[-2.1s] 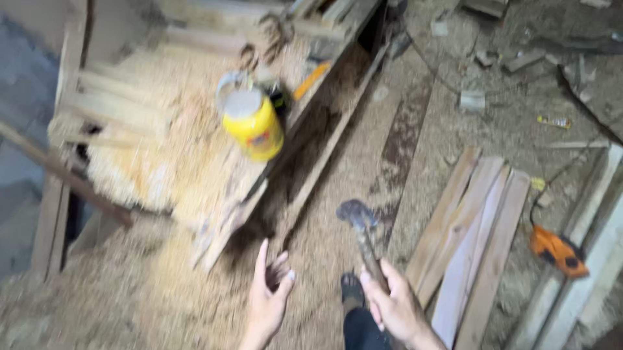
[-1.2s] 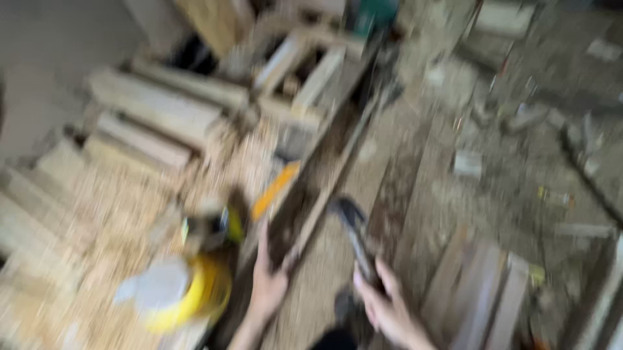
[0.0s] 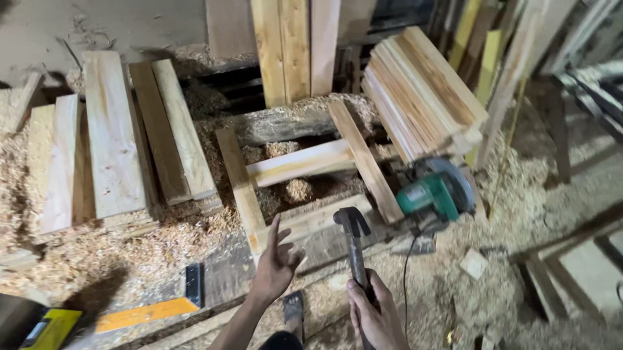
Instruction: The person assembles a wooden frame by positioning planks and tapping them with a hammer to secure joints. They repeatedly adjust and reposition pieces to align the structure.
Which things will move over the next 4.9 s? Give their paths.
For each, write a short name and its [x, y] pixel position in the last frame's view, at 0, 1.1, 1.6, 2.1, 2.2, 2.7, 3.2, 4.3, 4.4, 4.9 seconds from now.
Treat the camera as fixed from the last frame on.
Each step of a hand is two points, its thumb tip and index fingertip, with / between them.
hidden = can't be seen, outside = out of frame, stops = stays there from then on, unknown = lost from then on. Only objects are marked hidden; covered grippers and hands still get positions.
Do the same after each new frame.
claw hammer: [357, 267] [360, 154] [359, 157] [369, 143] stops
green circular saw: [433, 194] [433, 194] [433, 194] [433, 194] [433, 194] [433, 194] [433, 194] [433, 167] [435, 170] [459, 176]
short narrow wooden plank: [313, 220] [313, 220] [313, 220] [313, 220] [313, 220] [322, 193] [323, 199] [315, 193] stops
left hand: [301, 252]/[277, 213] [339, 202]/[299, 179] [340, 198]/[303, 170] [311, 202]/[276, 181] [299, 208]/[266, 185] [309, 226]/[290, 195] [320, 223]/[310, 202] [401, 188]/[387, 168] [404, 186]/[391, 167] [428, 192]/[418, 180]
right hand: [351, 283]/[348, 283] [359, 165]/[363, 161] [357, 169]/[362, 163] [335, 215]/[319, 194] [333, 231]/[312, 202] [335, 211]/[319, 187] [346, 210]/[339, 187] [418, 176]/[415, 176] [420, 176]/[421, 175] [441, 179]/[440, 183]

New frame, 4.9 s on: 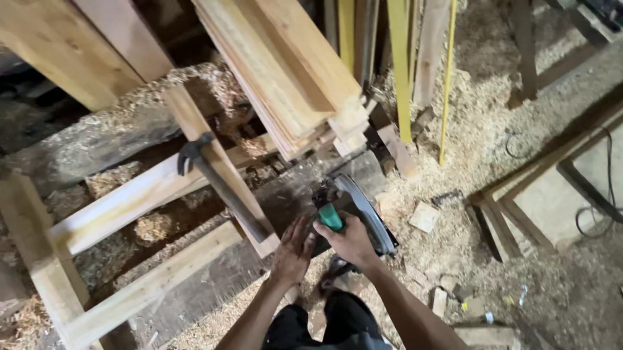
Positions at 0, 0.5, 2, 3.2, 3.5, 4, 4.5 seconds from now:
green circular saw: [341, 216] [390, 229] [391, 249] [379, 249] stops
left hand: [311, 235]/[304, 214] [344, 225]/[334, 208] [385, 265]/[373, 250] [404, 234]/[380, 218] [397, 232]/[365, 210] [326, 235]/[283, 209] [263, 262]/[210, 244]
right hand: [317, 226]/[323, 222] [367, 227]/[369, 226] [387, 255]/[387, 254] [406, 223]/[405, 213] [422, 214]/[418, 199] [372, 213]/[368, 191] [315, 204]/[309, 187]

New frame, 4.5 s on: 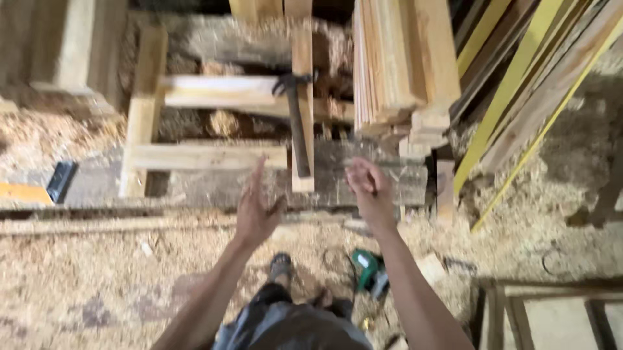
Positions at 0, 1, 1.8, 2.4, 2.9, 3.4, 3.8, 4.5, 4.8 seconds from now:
claw hammer: [296, 122] [296, 122] [296, 122] [298, 122] [318, 130] [346, 168] [348, 185] [341, 168] [341, 168]
short narrow wooden plank: [207, 157] [207, 157] [207, 157] [207, 157] [216, 167] [225, 174] [226, 173] [227, 173] [234, 172]
long wooden rail plank: [303, 102] [303, 102] [303, 102] [303, 102] [303, 102] [303, 102] [303, 102] [307, 109] [313, 113]
left hand: [283, 195]/[258, 152] [314, 179]/[298, 136] [277, 183]/[249, 142] [268, 180]/[258, 135] [260, 189]/[256, 154] [273, 196]/[266, 169] [269, 189]/[267, 160] [268, 188]/[265, 156] [275, 191]/[270, 158]
right hand: [351, 175]/[353, 160] [328, 172]/[331, 161] [310, 180]/[316, 169] [299, 167]/[313, 146] [322, 171]/[329, 166] [340, 203]/[349, 205] [346, 214]/[360, 217] [309, 193]/[341, 178] [322, 197]/[342, 188]

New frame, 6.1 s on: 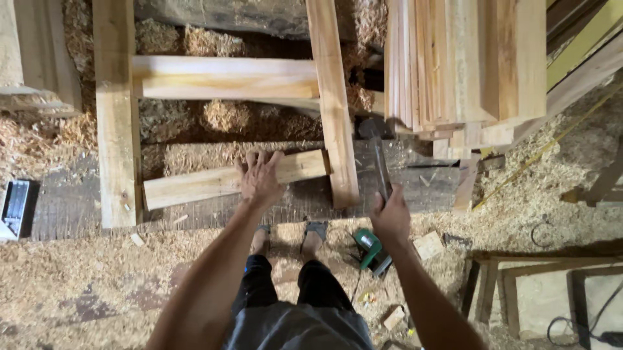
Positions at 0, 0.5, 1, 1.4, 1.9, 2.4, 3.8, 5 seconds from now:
claw hammer: [381, 167] [350, 152] [389, 205] [392, 201] [382, 206] [377, 205] [381, 206] [388, 205]
short narrow wooden plank: [236, 180] [235, 180] [235, 180] [234, 180] [236, 177] [237, 177] [238, 178] [236, 167]
right hand: [377, 192]/[390, 183] [360, 176]/[357, 153] [382, 208]/[378, 201] [388, 203]/[387, 195] [382, 204]/[382, 193] [381, 202]/[381, 189] [380, 203]/[383, 188] [387, 205]/[388, 187]

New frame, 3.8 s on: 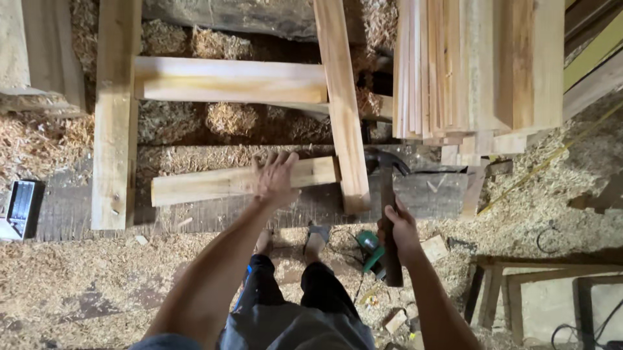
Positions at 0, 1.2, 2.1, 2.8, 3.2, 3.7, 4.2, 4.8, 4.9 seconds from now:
claw hammer: [388, 212] [396, 211] [388, 228] [395, 228] [389, 237] [398, 229] [375, 231] stops
short narrow wooden plank: [244, 181] [242, 170] [242, 171] [239, 170] [237, 170] [237, 169] [237, 171] [244, 176] [247, 175]
long wooden rail plank: [342, 102] [342, 102] [342, 102] [342, 102] [342, 102] [342, 102] [342, 102] [353, 112] [358, 101]
left hand: [293, 191]/[295, 157] [291, 186]/[298, 153] [306, 188]/[303, 151] [316, 193]/[300, 153] [292, 181]/[300, 145] [293, 185]/[297, 145] [285, 183]/[292, 147] [293, 189]/[301, 158] [294, 193]/[301, 158]
right hand: [387, 208]/[390, 193] [394, 210]/[395, 192] [387, 223]/[388, 207] [395, 225]/[394, 209] [383, 233]/[387, 216] [397, 227]/[390, 226] [347, 171]/[369, 160] [339, 144]/[349, 148] [342, 144]/[366, 141]

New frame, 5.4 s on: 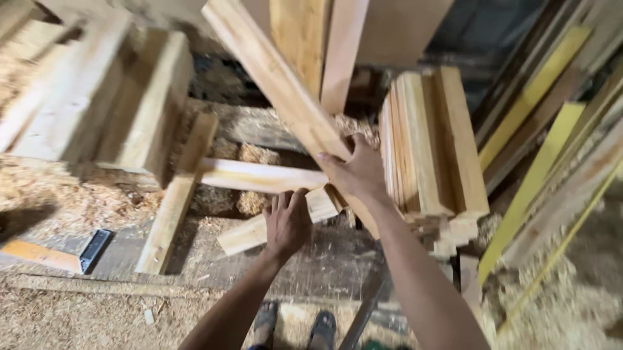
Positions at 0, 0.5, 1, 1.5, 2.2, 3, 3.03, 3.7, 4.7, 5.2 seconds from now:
claw hammer: [368, 301] [368, 301] [368, 301] [368, 301] [368, 301] [367, 282] [366, 279] [179, 259] [190, 230] [110, 205]
short narrow wooden plank: [278, 222] [261, 221] [247, 218] stops
long wooden rail plank: [297, 109] [191, 113] [154, 137] [155, 147] [153, 143] [144, 140] [146, 140] [129, 144] [98, 127] [86, 130]
left hand: [306, 208]/[305, 187] [296, 215]/[261, 184] [192, 186]/[178, 140] [175, 169]/[191, 126] [195, 183]/[221, 124] [194, 184]/[220, 124] [193, 182]/[219, 122] [168, 167]/[197, 118] [140, 158]/[179, 120] [128, 159]/[170, 120]
right hand: [322, 159]/[353, 140] [240, 162]/[268, 126] [212, 172]/[235, 141] [204, 158]/[218, 133] [369, 194]/[371, 206] [357, 269]/[371, 265] [357, 265]/[373, 261] [296, 172]/[328, 100] [289, 181]/[324, 118] [245, 162]/[255, 98]

